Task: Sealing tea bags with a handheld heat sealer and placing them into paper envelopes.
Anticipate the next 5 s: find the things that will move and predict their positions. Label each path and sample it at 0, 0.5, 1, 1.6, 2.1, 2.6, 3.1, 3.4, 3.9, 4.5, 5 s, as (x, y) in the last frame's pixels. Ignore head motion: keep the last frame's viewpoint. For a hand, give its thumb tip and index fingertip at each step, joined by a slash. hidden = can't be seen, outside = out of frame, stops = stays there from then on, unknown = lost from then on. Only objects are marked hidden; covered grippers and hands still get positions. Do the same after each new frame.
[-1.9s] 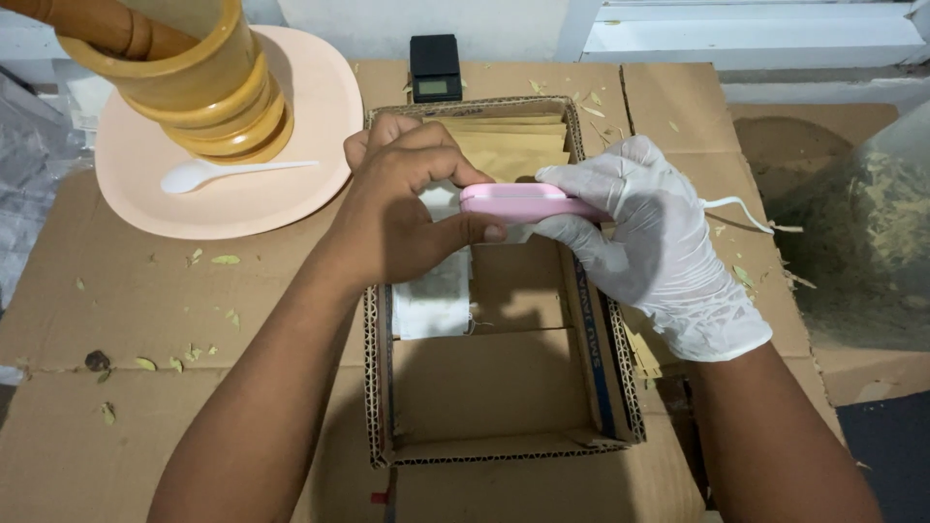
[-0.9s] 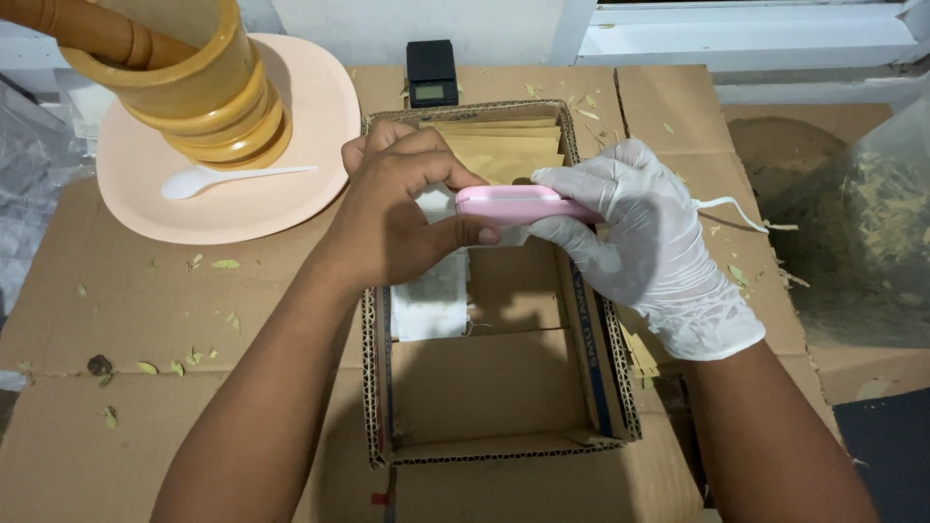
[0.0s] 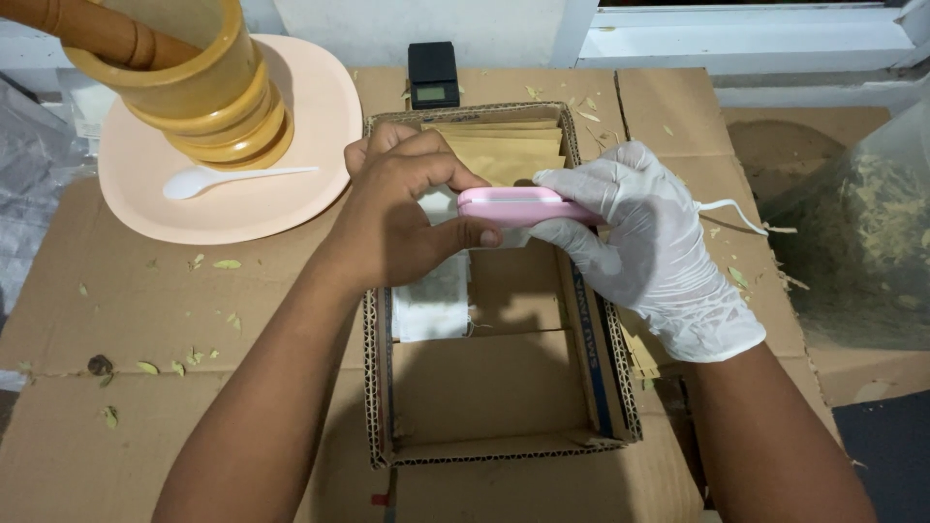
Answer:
pink handheld heat sealer: (545, 208) (545, 208) (545, 211) (546, 210) (541, 208) (540, 205) (535, 190) (536, 184) stops
white filled tea bag: (513, 238) (513, 239) (509, 238) (509, 239) (506, 238) (505, 235) (494, 230) (491, 226) stops
left hand: (504, 248)/(484, 208) (503, 246)/(483, 208) (501, 252)/(486, 206) (503, 252)/(487, 207) (500, 248)/(478, 206) (499, 240)/(483, 206) (493, 205)/(481, 185) (486, 197)/(478, 177) (490, 196)/(477, 167) (482, 194)/(479, 175) (489, 188)/(475, 177)
right hand: (536, 223)/(543, 181) (534, 225)/(541, 179) (535, 227)/(542, 181) (536, 226)/(539, 175) (534, 224)/(534, 175) (533, 222)/(538, 175) (523, 204)/(533, 162) (520, 206)/(526, 142) (525, 200)/(529, 152) (527, 200)/(524, 135) (524, 205)/(522, 133)

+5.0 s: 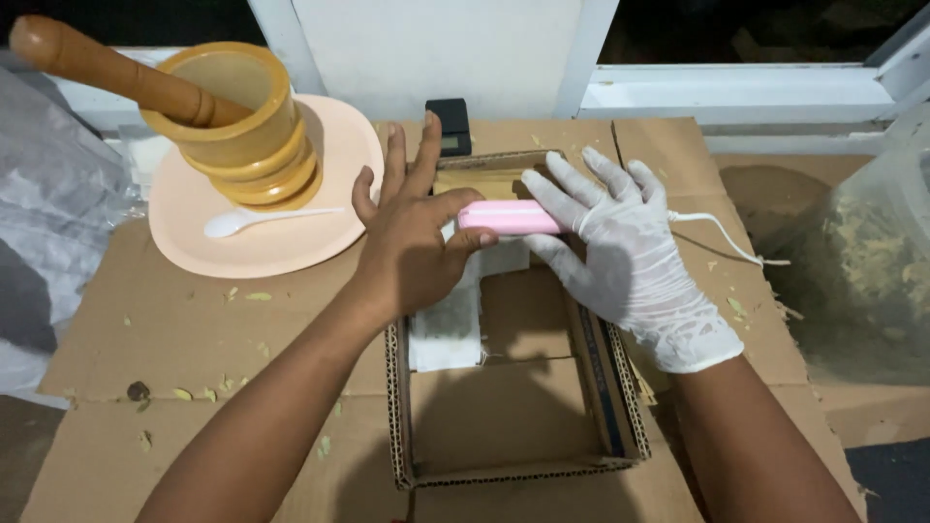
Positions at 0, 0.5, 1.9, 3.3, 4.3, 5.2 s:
pink handheld heat sealer: (539, 218) (542, 219) (541, 219) (542, 219) (543, 221) (561, 224)
white filled tea bag: (504, 254) (505, 256) (506, 256) (507, 258) (507, 258) (526, 256)
left hand: (500, 224)/(487, 215) (501, 229)/(484, 216) (486, 236)/(490, 235) (500, 233)/(491, 217) (500, 234)/(491, 220) (505, 258)/(494, 191)
right hand: (531, 239)/(529, 176) (529, 243)/(529, 178) (530, 242)/(535, 187) (536, 241)/(535, 188) (537, 239)/(534, 196) (577, 241)/(556, 195)

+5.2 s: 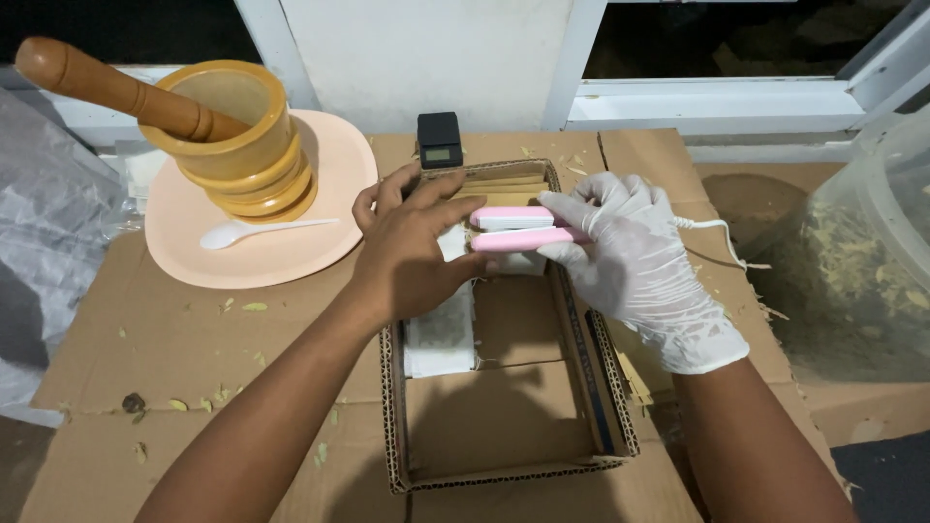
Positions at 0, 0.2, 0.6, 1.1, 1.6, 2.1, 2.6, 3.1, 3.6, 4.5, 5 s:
pink handheld heat sealer: (549, 231) (552, 231) (581, 214) (690, 222) (749, 270) (740, 258) (748, 273) (725, 257) (726, 287) stops
tan paper envelope: hidden hidden (642, 347) (642, 347) (642, 347) (642, 347) (642, 347) (642, 347) (648, 329) (584, 207) (491, 233)
left hand: (495, 265)/(484, 201) (498, 269)/(485, 192) (498, 264)/(486, 198) (678, 292)/(685, 164) (761, 346)/(740, 264) (757, 361)/(736, 261) (679, 319)/(687, 234) (617, 280)/(615, 246) (624, 265)/(620, 265) (531, 189)/(508, 193) (458, 236)/(451, 186)
right hand: (565, 248)/(543, 203) (542, 246)/(543, 198) (567, 235)/(567, 177) (643, 245)/(671, 201) (716, 292)/(741, 292) (709, 286)/(729, 281) (704, 276)/(725, 247) (635, 290)/(652, 249) (639, 305)/(674, 239) (618, 225)/(605, 167) (514, 218)/(519, 167)

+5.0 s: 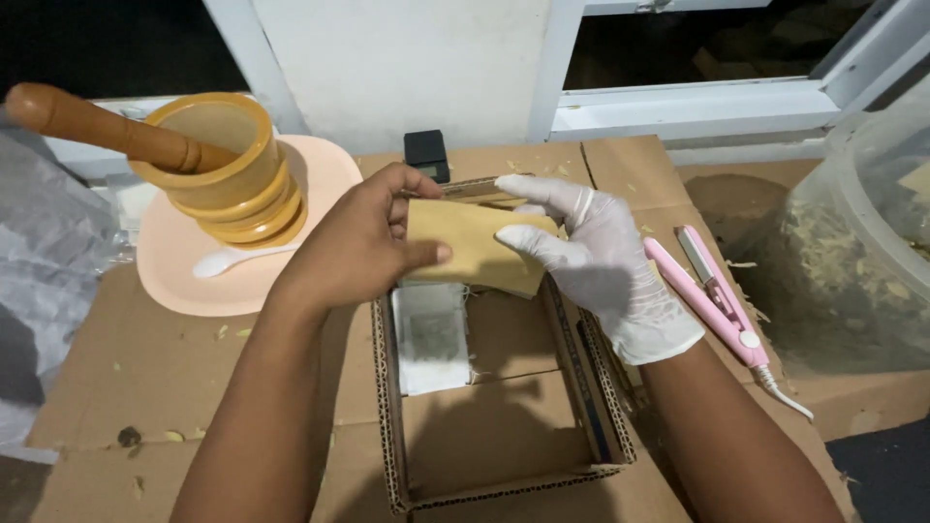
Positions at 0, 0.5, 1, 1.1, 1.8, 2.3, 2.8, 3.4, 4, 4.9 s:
tan paper envelope: (480, 247) (482, 235) (484, 260) (485, 242) (496, 233) (496, 235) (488, 253) stops
left hand: (447, 251)/(438, 203) (451, 243)/(442, 206) (482, 241)/(460, 192) (475, 244)/(453, 190) (515, 295)/(497, 151) (491, 289)/(511, 204) (493, 277)/(486, 222) (493, 276)/(489, 215) (485, 274)/(495, 227) (490, 281)/(488, 233)
right hand: (500, 233)/(504, 183) (542, 227)/(544, 167) (509, 249)/(505, 189) (512, 240)/(507, 194) (525, 225)/(537, 195) (519, 229)/(532, 202) (503, 244)/(522, 191) (503, 253)/(519, 192) (502, 255)/(515, 196) (492, 259)/(510, 195)

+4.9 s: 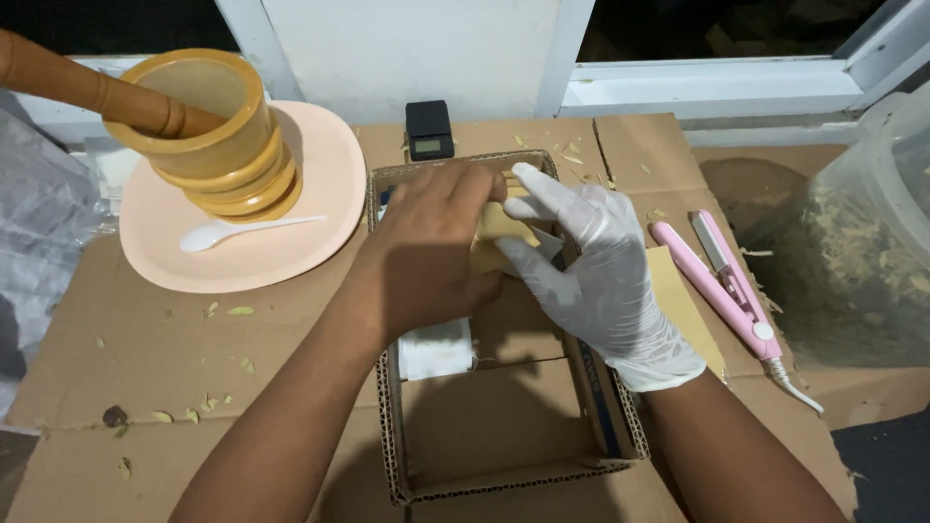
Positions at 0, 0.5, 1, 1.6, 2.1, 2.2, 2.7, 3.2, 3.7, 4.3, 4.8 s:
tan paper envelope: (497, 237) (496, 234) (492, 232) (487, 225) (494, 226) (494, 226) (503, 217) (494, 209) (483, 210) (488, 222) (490, 217)
left hand: (497, 266)/(496, 214) (488, 255)/(497, 208) (486, 253)/(486, 203) (489, 256)/(478, 178) (499, 250)/(488, 194) (493, 254)/(488, 202) (499, 244)/(509, 157) (481, 277)/(486, 183) (483, 261)/(471, 174) (480, 279)/(494, 173) (476, 276)/(479, 169)
right hand: (500, 243)/(521, 173) (498, 244)/(519, 177) (496, 248)/(511, 181) (502, 245)/(495, 203) (502, 244)/(505, 191) (502, 248)/(510, 200) (512, 230)/(525, 233) (488, 244)/(477, 217) (497, 244)/(509, 215) (511, 230)/(496, 211) (502, 227)/(491, 225)

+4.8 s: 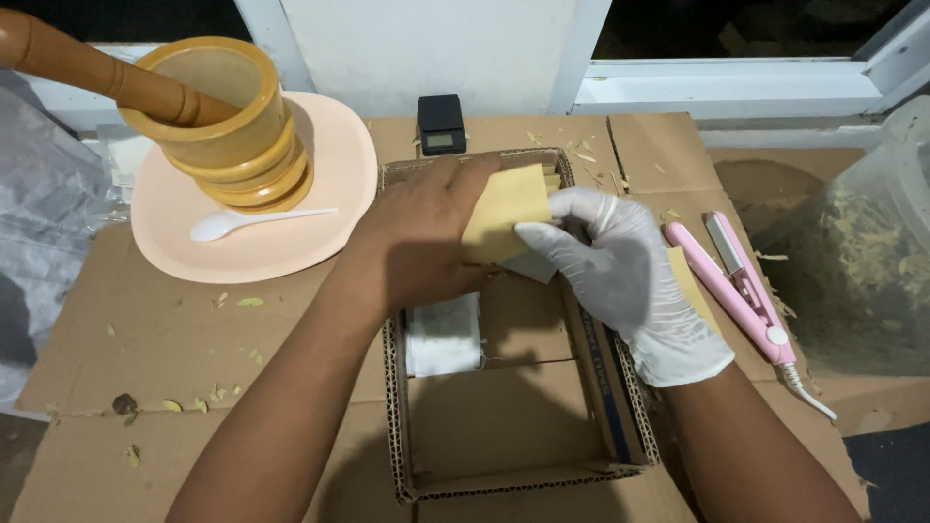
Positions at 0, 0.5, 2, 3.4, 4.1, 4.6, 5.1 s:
white filled tea bag: (532, 266) (532, 266) (532, 266) (532, 266) (532, 266) (535, 229) (558, 194)
left hand: (489, 274)/(495, 166) (443, 264)/(477, 180) (512, 268)/(500, 176) (517, 271)/(500, 167) (521, 280)/(500, 174) (512, 264)/(496, 179) (502, 267)/(489, 178)
right hand: (520, 225)/(507, 223) (524, 217)/(513, 230) (549, 260)/(519, 190) (549, 262)/(554, 147) (549, 235)/(583, 138) (564, 209)/(540, 231) (607, 180)/(613, 123)

